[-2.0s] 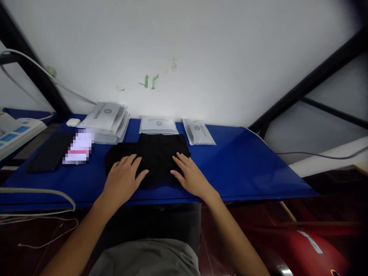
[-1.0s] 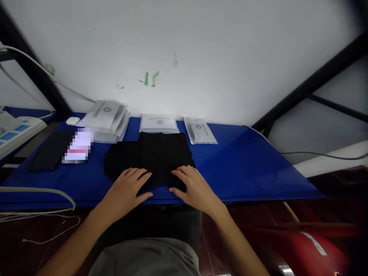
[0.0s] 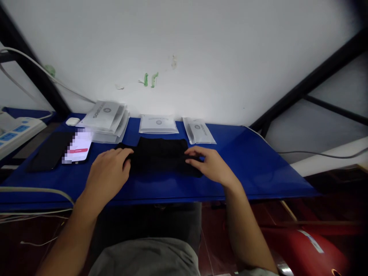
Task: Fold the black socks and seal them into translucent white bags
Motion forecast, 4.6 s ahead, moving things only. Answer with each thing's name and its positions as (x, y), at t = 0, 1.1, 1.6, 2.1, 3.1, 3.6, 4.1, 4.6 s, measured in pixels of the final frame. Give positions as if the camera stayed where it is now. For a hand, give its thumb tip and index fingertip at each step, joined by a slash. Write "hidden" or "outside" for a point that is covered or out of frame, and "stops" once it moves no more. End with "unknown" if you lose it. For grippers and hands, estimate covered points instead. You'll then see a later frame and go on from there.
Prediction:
black socks: (155, 157) (151, 158) (155, 167) (151, 159) (160, 161) (161, 161) (162, 162) (149, 159)
left hand: (128, 159)/(133, 152) (136, 169)/(145, 165) (135, 174)/(142, 173) (154, 165)/(152, 152) (139, 163)/(137, 152) (136, 163)/(134, 153) (131, 161)/(131, 153) (126, 159)/(126, 149)
right hand: (188, 159)/(184, 155) (184, 168)/(175, 165) (189, 173)/(182, 171) (168, 168)/(169, 154) (189, 160)/(200, 154) (196, 159)/(199, 162) (198, 159)/(205, 158) (178, 152)/(184, 136)

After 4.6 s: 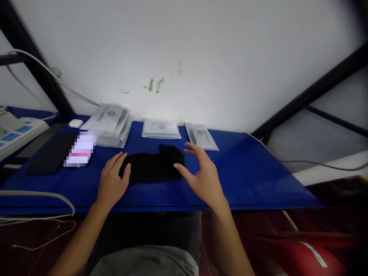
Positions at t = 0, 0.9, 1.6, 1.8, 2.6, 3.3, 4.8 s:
black socks: (153, 166) (152, 167) (149, 169) (148, 169) (148, 167) (172, 169) (165, 163)
right hand: (183, 159)/(189, 143) (175, 171)/(167, 163) (169, 172)/(160, 160) (169, 169)/(162, 165) (163, 170)/(157, 157) (192, 166)/(201, 171) (157, 164)/(166, 153)

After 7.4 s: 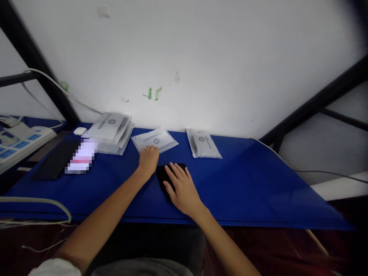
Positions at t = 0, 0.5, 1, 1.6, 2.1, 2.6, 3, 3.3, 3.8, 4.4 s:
black socks: (171, 180) (171, 180) (168, 187) (166, 188) (165, 185) (165, 184) (164, 181) (163, 179) (162, 174) (162, 170)
translucent white bag: (155, 141) (151, 151) (155, 153) (154, 154) (154, 153) (154, 153) (154, 153) (154, 154) (155, 155) (146, 148)
left hand: (154, 152)/(156, 153) (144, 161)/(148, 162) (144, 163)/(147, 163) (144, 164)/(147, 164) (143, 163)/(147, 164) (143, 162)/(146, 163) (145, 162)/(147, 162) (147, 162)/(149, 164) (146, 161)/(148, 166) (150, 164)/(151, 169)
right hand: (166, 182)/(164, 167) (165, 186)/(164, 170) (162, 200)/(165, 177) (177, 208)/(165, 179) (175, 199)/(165, 180) (184, 200)/(164, 177) (178, 193)/(163, 180) (170, 184)/(162, 179) (171, 184)/(161, 180) (169, 174)/(157, 167)

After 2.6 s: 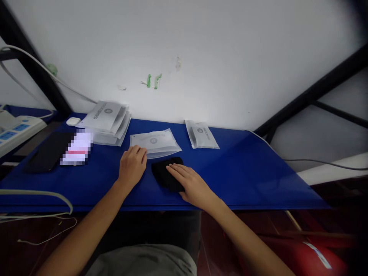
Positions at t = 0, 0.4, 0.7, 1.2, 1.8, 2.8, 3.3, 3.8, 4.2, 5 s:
black socks: (168, 173) (166, 170) (165, 168) (166, 162) (164, 159) (169, 172) stops
translucent white bag: (154, 143) (155, 144) (155, 144) (156, 145) (147, 138) (155, 145) (154, 147) (156, 143) (154, 139) (156, 131)
left hand: (144, 153)/(146, 153) (146, 153)/(148, 153) (148, 153)/(149, 155) (147, 151)/(149, 156) (151, 154)/(152, 159) (145, 153)/(149, 154) (152, 163)/(158, 157) (145, 156)/(147, 154) (147, 149)/(149, 140) (151, 138)/(153, 137)
right hand: (184, 188)/(165, 167) (178, 182)/(164, 170) (171, 173)/(163, 169) (173, 173)/(163, 170) (169, 164)/(158, 158) (164, 169)/(160, 159) (157, 159)/(157, 161) (165, 152)/(156, 149) (161, 149)/(155, 138) (163, 139)/(159, 137)

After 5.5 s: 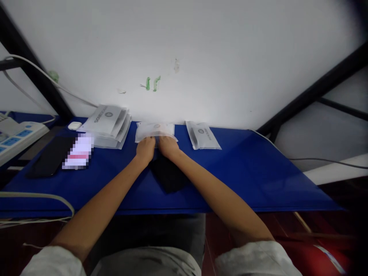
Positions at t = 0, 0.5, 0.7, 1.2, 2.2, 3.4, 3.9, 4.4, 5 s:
black socks: (170, 174) (170, 174) (170, 174) (169, 173) (167, 164) (166, 149) hidden hidden (154, 153)
translucent white bag: (156, 133) (156, 134) (156, 134) (156, 134) (156, 137) (147, 137) (147, 141) (147, 147) (153, 145)
left hand: (150, 143)/(153, 141) (145, 141)/(147, 137) (144, 139)/(146, 139) (141, 138)/(143, 139) (145, 143)/(146, 146) (150, 150)/(151, 154) (157, 156)/(160, 158) (156, 161)/(161, 162) (142, 160)/(145, 160)
right hand: (161, 140)/(158, 134) (158, 145)/(157, 135) (157, 146)/(157, 136) (168, 187)/(163, 165) (175, 167)/(166, 163) (177, 157)/(167, 142) (161, 153)/(155, 149) unknown

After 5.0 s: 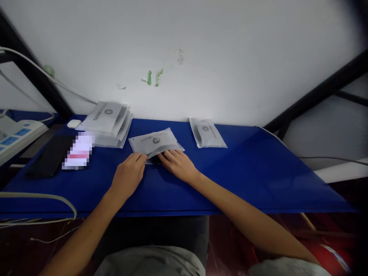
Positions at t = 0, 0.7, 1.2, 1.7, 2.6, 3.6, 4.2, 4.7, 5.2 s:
black socks: (156, 153) (156, 149) (162, 149) (161, 151) (162, 146) hidden hidden hidden hidden
translucent white bag: (155, 144) (153, 143) (160, 150) (158, 154) (156, 151) (165, 157) (166, 150) (164, 151) (163, 152)
left hand: (144, 160)/(147, 159) (140, 162)/(146, 161) (138, 146)/(147, 147) (138, 149)/(145, 151) (131, 150)/(134, 150) (139, 156)/(145, 158) (145, 158)/(150, 157) (143, 157)/(149, 158) (140, 156)/(146, 157)
right hand: (161, 161)/(157, 155) (166, 155)/(168, 153) (172, 155)/(171, 151) (173, 156)/(169, 155) (175, 148)/(174, 152) (153, 156)/(150, 159) (159, 153)/(155, 156) (165, 155)/(162, 157) (174, 153)/(171, 155)

